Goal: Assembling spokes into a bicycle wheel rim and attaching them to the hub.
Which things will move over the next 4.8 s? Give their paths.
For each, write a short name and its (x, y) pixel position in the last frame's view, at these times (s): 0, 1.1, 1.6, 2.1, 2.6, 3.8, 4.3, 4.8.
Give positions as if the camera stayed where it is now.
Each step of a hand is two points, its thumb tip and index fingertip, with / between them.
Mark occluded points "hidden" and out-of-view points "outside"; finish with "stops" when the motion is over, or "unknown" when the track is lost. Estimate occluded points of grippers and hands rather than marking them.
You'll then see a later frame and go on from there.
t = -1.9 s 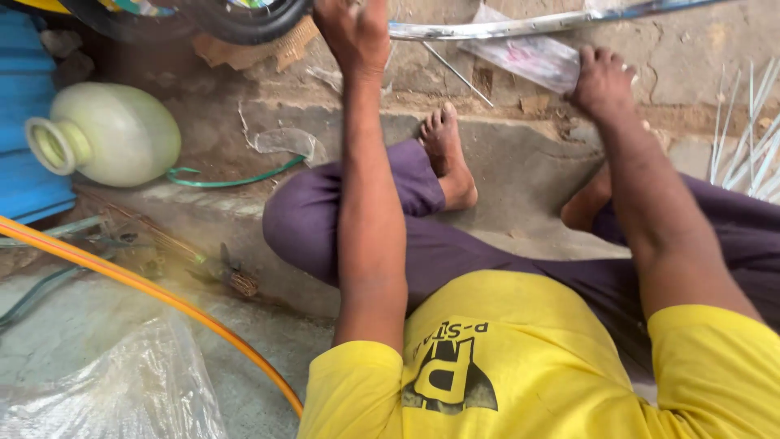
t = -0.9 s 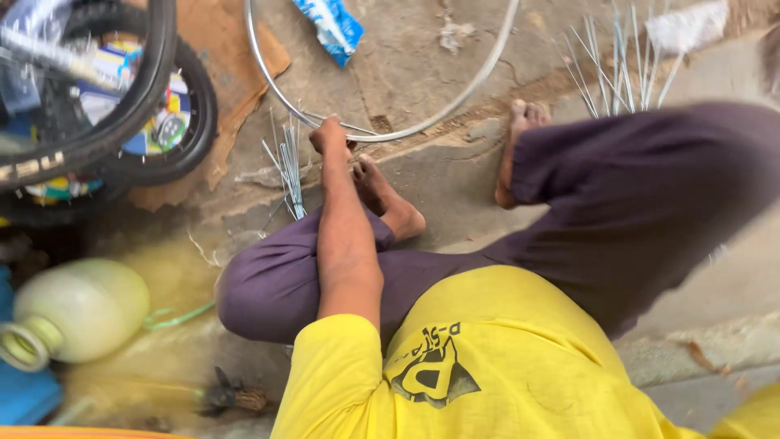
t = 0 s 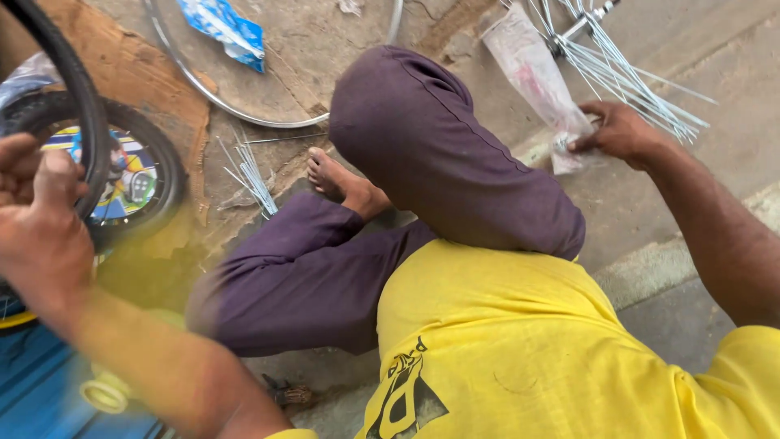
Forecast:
long plastic bag with pink print: (536, 80) outside (72, 121) (214, 96) (297, 55) (314, 131) (296, 124) (206, 161)
small clear spoke nipple packet: hidden hidden hidden hidden hidden (268, 107) (315, 86) (296, 83)
left hand: (57, 154)/(32, 141) (366, 150)/(324, 120) (229, 224)/(205, 206) (233, 188)/(212, 157) (246, 155)/(261, 112) (282, 134)/(283, 110) (281, 147)/(272, 119) (180, 196)/(156, 181)
right hand: (571, 149)/(576, 112) (453, 180)/(496, 144) (232, 220)/(184, 218) (251, 130)/(242, 121) (271, 117)/(263, 99) (292, 112)/(290, 114) (322, 62)/(306, 63) (303, 65)/(285, 55)

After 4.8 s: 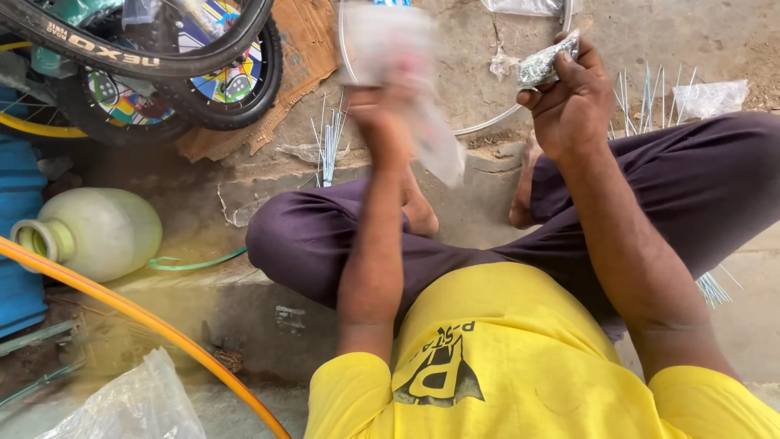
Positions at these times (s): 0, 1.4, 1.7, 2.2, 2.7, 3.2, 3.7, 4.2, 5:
long plastic bag with pink print: (402, 73) (282, 151) stops
small clear spoke nipple packet: (547, 61) (335, 119) (317, 83) (334, 55) (379, 70) (442, 80) (418, 93) (396, 104) (521, 92)
single metal spoke: hidden hidden hidden (430, 119) (541, 67) (598, 49) (545, 115) hidden hidden
left hand: (388, 75)/(377, 53) (320, 98)/(342, 108) (298, 68)/(324, 67) (339, 47)/(353, 47) (391, 81)/(391, 56) (438, 73)/(451, 61) (449, 69)/(443, 52) (373, 69)/(390, 70) (505, 41)/(523, 59)
right hand: (570, 52)/(560, 39) (429, 179)/(431, 180) (419, 172)/(424, 175) (421, 109)/(417, 108) (698, 75)/(654, 77) (448, 68)/(468, 75) (450, 50)/(462, 59) (429, 143)/(436, 137) (544, 90)/(537, 97)

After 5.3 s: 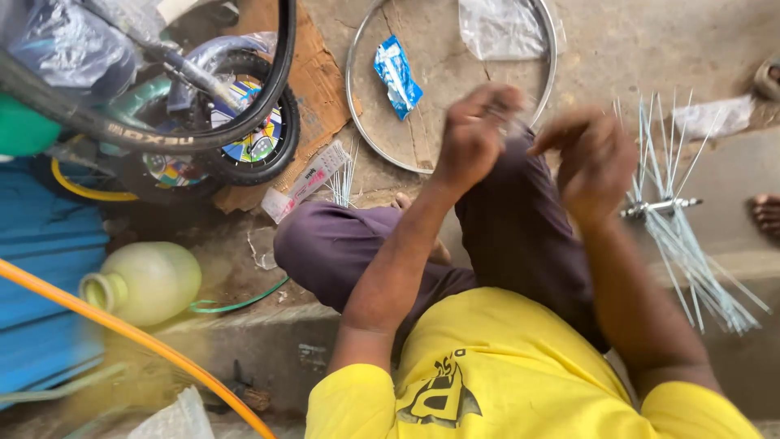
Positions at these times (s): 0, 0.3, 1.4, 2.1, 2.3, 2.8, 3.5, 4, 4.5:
small clear spoke nipple packet: (505, 118) (583, 132) (580, 138) (584, 137) (583, 139) (580, 141) (578, 144) (585, 144) (550, 174)
left hand: (506, 93)/(511, 94) (580, 147)/(587, 109) (575, 142)/(588, 120) (574, 132)/(583, 116) (578, 138)/(592, 118) (577, 135)/(590, 116) (564, 141)/(582, 121) (578, 135)/(587, 123) (575, 141)/(586, 106)
right hand: (580, 131)/(552, 135) (617, 102)/(581, 111) (597, 136)/(587, 129) (603, 128)/(584, 124) (610, 124)/(588, 125) (602, 121)/(581, 123) (604, 127)/(581, 121) (599, 137)/(589, 127) (566, 170)/(567, 168)

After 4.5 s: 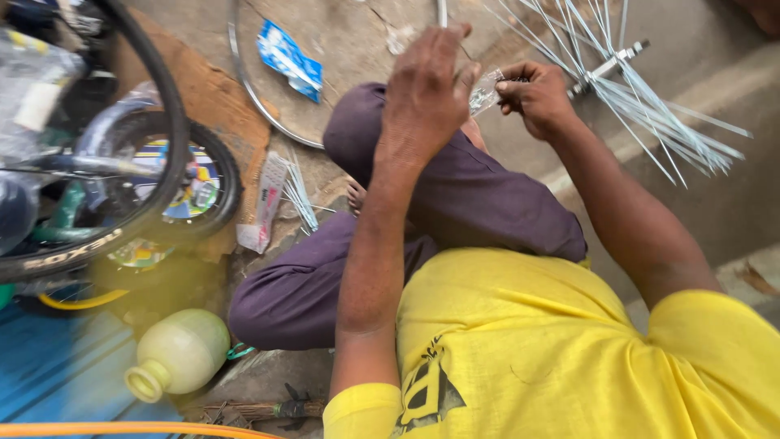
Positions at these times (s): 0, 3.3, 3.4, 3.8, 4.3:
wheel hub with spokes: (607, 67) outside outside (339, 45) (345, 61)
left hand: (474, 70)/(464, 27) (306, 38)/(264, 17) (300, 46)/(284, 25) (308, 118)/(302, 121) (315, 117)/(316, 119)

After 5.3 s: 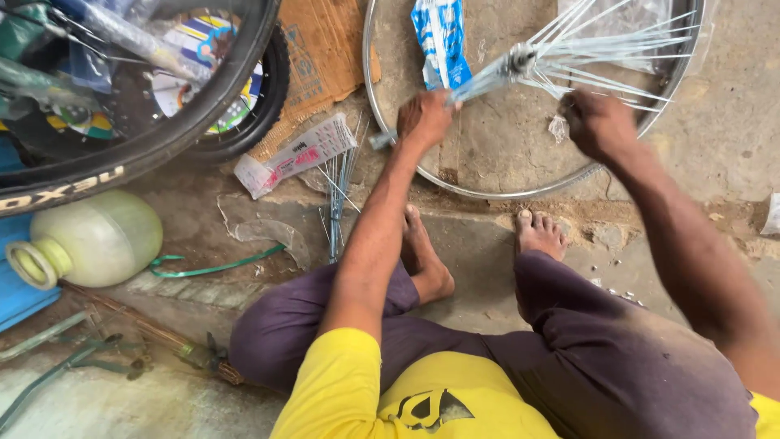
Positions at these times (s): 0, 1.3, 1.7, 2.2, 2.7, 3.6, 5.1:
silver bicycle wheel rim: (526, 63) (526, 63) (526, 63) (526, 63) (526, 63) (485, 142) (474, 154)
wheel hub with spokes: (519, 61) (516, 46) (510, 48) (507, 117) (514, 131) (519, 146) (511, 162)
left hand: (458, 103)/(451, 101) (502, 113)/(490, 99) (510, 111)/(494, 108) (505, 154)/(511, 151) (466, 150)/(462, 133) (497, 230)/(500, 218) (528, 207)/(515, 220)
right hand: (563, 106)/(568, 110) (536, 112)/(532, 112) (519, 129)/(515, 129) (503, 164)/(505, 161) (509, 159)/(512, 161) (515, 165)/(515, 166) (510, 175)/(514, 177)

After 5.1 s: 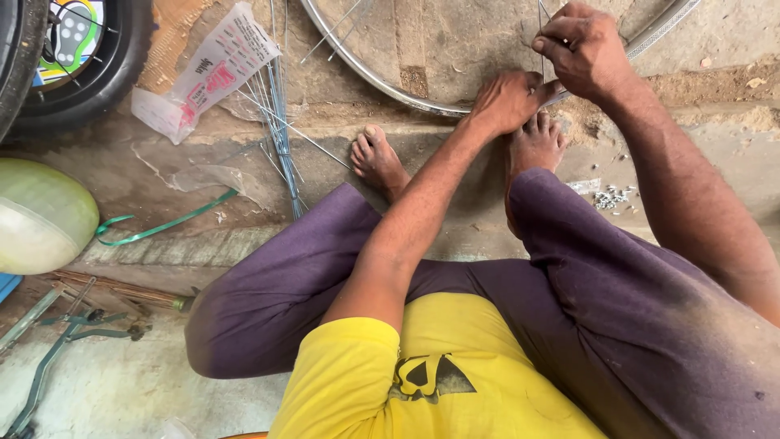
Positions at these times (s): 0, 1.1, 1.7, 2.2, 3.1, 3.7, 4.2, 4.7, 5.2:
silver bicycle wheel rim: (487, 30) (479, 31) (483, 24) (533, 0) (526, 24) (527, 27) outside outside outside
wheel hub with spokes: (541, 17) (533, 27) (548, 14) outside outside outside outside outside outside
left hand: (561, 86)/(539, 99) (533, 89)/(525, 103) (530, 94)/(518, 107) (549, 96)/(534, 103) (590, 63)/(571, 70) (589, 72)/(564, 90) (658, 17)/(647, 24) (628, 30)/(621, 38) (648, 32)/(622, 41)
right hand: (539, 42)/(544, 43) (568, 33)/(562, 31) (569, 41)/(564, 38) (590, 55)/(587, 55) (653, 42)/(641, 38) (657, 49)/(645, 42) outside (647, 183)/(673, 175) (669, 191)/(729, 177)

